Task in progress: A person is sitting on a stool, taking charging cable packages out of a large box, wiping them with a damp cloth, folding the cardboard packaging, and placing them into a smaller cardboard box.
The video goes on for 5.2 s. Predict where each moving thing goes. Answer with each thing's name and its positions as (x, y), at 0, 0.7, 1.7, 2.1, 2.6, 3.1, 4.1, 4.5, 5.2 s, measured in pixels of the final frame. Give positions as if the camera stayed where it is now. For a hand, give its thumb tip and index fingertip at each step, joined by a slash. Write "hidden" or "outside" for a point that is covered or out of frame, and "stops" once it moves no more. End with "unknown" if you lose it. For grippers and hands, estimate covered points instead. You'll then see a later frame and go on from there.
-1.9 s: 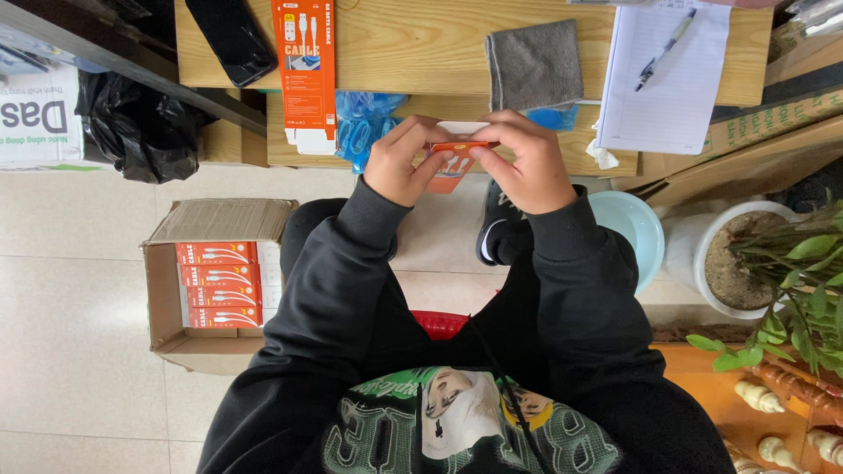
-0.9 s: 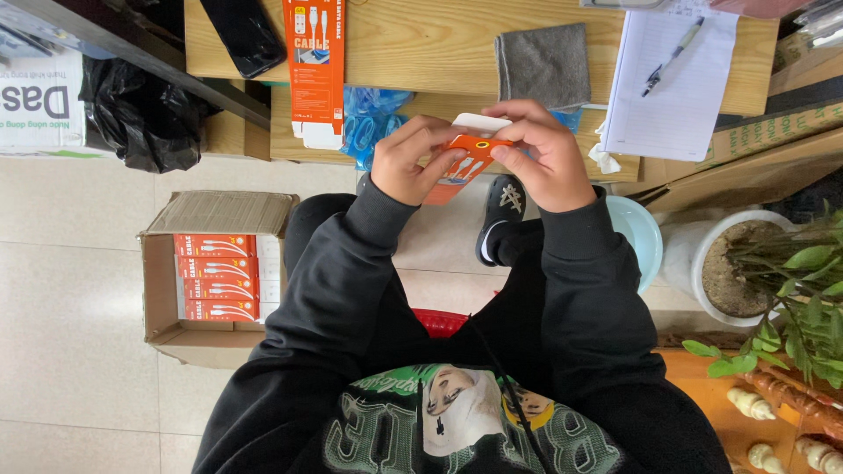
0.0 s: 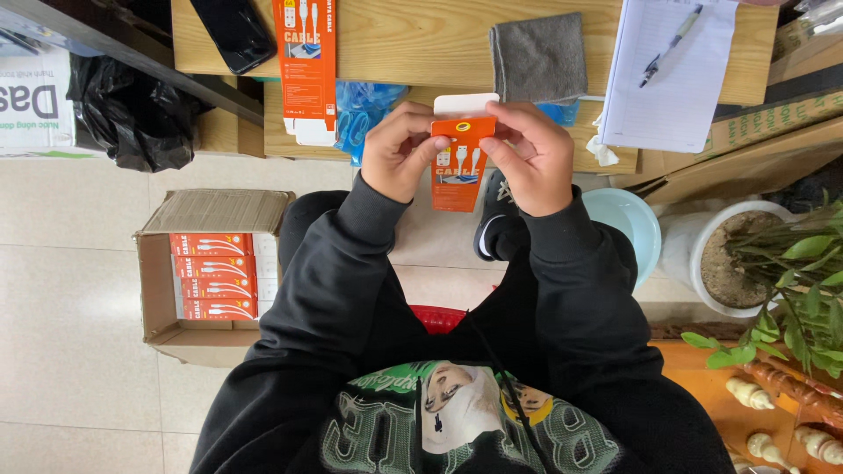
orange cable package box: (460, 161) (453, 168) (448, 170) (453, 176) (459, 171) (459, 189) (468, 173) (479, 167) (459, 173)
left hand: (445, 142)/(445, 134) (429, 139)/(444, 144) (454, 152)/(454, 145) (456, 153)/(449, 141) (467, 168)/(460, 155) (469, 172)/(466, 156) (475, 176)/(477, 164) (479, 180)/(473, 175) (474, 170)/(461, 154)
right hand: (481, 144)/(488, 114) (471, 159)/(477, 118) (466, 155)/(466, 141) (476, 149)/(476, 146) (491, 147)/(494, 131) (482, 145)/(484, 140) (488, 161)/(482, 153) (476, 163)/(476, 159) (483, 153)/(483, 159)

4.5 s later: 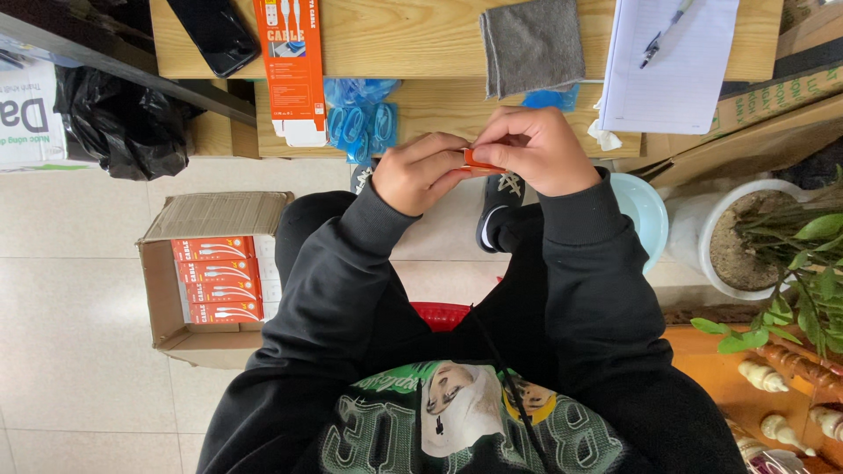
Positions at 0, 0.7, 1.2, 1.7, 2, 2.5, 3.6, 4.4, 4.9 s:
orange cable package box: (474, 162) (454, 169) (457, 196) (452, 194) (457, 193) (446, 166) (454, 159) stops
left hand: (475, 175)/(469, 170) (469, 165)/(455, 150) (449, 174)/(452, 175) (456, 175)/(461, 163) (472, 185)/(475, 153) (458, 184)/(477, 125) (475, 184)/(476, 127) (473, 188)/(481, 132) (471, 186)/(481, 137)
right hand: (470, 158)/(471, 154) (478, 147)/(478, 153) (465, 170)/(467, 179) (472, 166)/(476, 170) (488, 149)/(480, 151) (497, 134)/(498, 133) (486, 153)/(488, 141) (499, 151)/(486, 138) (494, 159)/(485, 146)

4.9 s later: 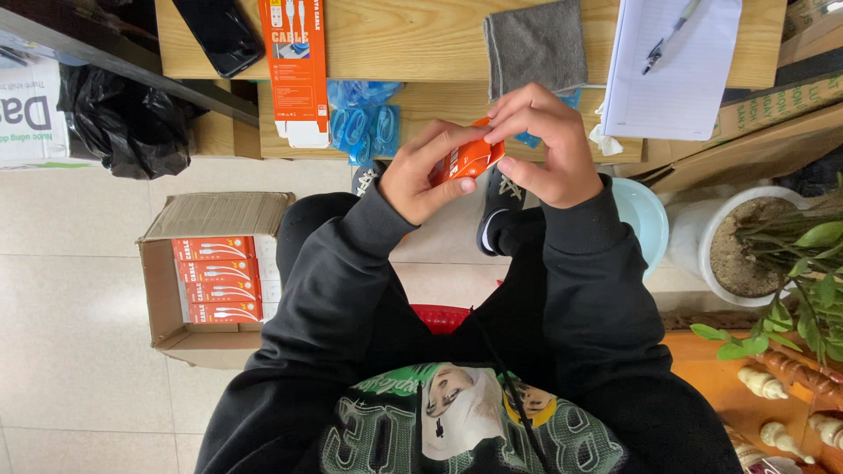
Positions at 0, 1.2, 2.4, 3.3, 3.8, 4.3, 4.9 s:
orange cable package box: (461, 162) (449, 185) (449, 185) (465, 168) (425, 134) (441, 148) (443, 140)
left hand: (474, 188)/(484, 139) (464, 185)/(485, 144) (480, 189)/(484, 142) (486, 204)/(481, 142) (472, 150)/(433, 109) (457, 156)/(453, 135) (459, 157)/(450, 130)
right hand: (497, 162)/(488, 148) (491, 153)/(496, 148) (498, 152)/(492, 148) (513, 157)/(494, 132) (461, 147)/(464, 126) (464, 151)/(465, 132) (468, 144)/(475, 121)

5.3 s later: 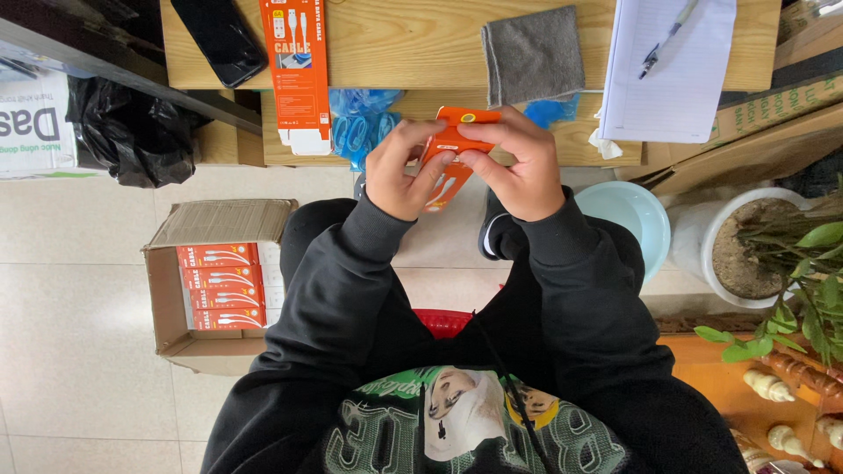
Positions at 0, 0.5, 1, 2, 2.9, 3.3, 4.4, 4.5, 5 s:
orange cable package box: (452, 158) (448, 178) (454, 186) (442, 176) (446, 196) (452, 181) (444, 170) (446, 168) (452, 170)
left hand: (450, 157)/(441, 131) (451, 153)/(445, 133) (452, 149)/(452, 143) (444, 141)/(433, 122) (450, 142)/(447, 145) (444, 144)/(447, 130) (443, 145)/(420, 128) (441, 149)/(428, 141) (442, 137)/(437, 133)
right hand: (460, 155)/(460, 133) (463, 149)/(465, 134) (458, 151)/(456, 143) (469, 136)/(471, 110) (455, 145)/(454, 140) (471, 143)/(469, 132) (461, 153)/(460, 133) (464, 152)/(470, 132) (460, 136)/(465, 127)

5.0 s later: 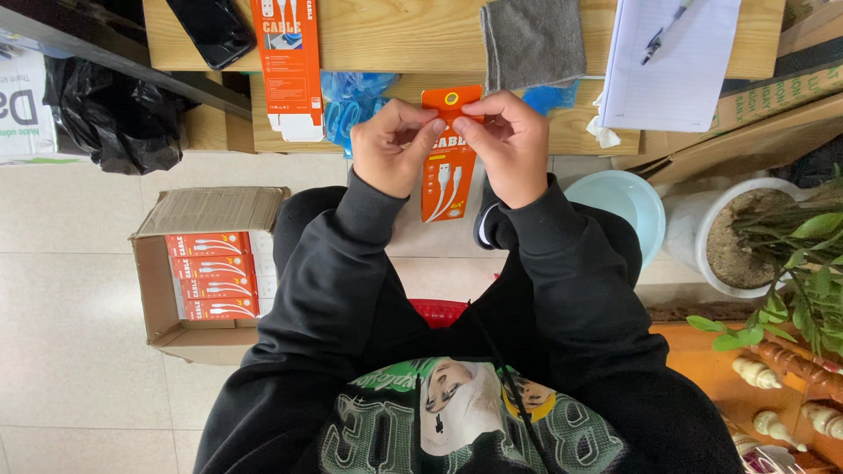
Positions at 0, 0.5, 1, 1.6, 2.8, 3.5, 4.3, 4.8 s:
orange cable package box: (449, 158) (448, 156) (444, 132) (441, 120) (455, 130) (458, 129) (454, 151) (455, 176)
left hand: (439, 124)/(434, 119) (436, 121)/(429, 116) (428, 126)/(426, 115) (448, 135)/(419, 123) (473, 147)/(466, 113) (476, 164)/(464, 115) (441, 127)/(423, 76) (450, 135)/(448, 125)
right hand: (458, 122)/(463, 114) (464, 123)/(466, 116) (477, 117)/(473, 108) (467, 122)/(495, 106) (490, 112)/(475, 94) (469, 132)/(464, 88) (476, 123)/(478, 92) (457, 136)/(455, 127)

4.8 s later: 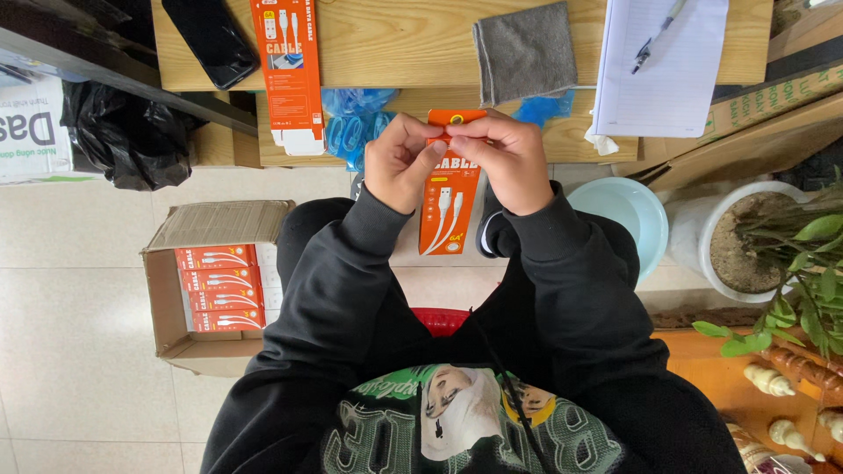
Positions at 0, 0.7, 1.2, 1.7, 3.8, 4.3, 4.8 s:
orange cable package box: (450, 184) (436, 191) (446, 177) (433, 192) (427, 350) (438, 429) (442, 397)
left hand: (444, 145)/(442, 136) (427, 139)/(426, 142) (444, 136)/(444, 138) (430, 147)/(433, 148) (396, 315)/(393, 304) (430, 405)/(431, 390) (425, 374)/(429, 367)
right hand: (451, 146)/(449, 137) (467, 148)/(456, 135) (452, 141)/(453, 131) (476, 158)/(464, 137) unknown

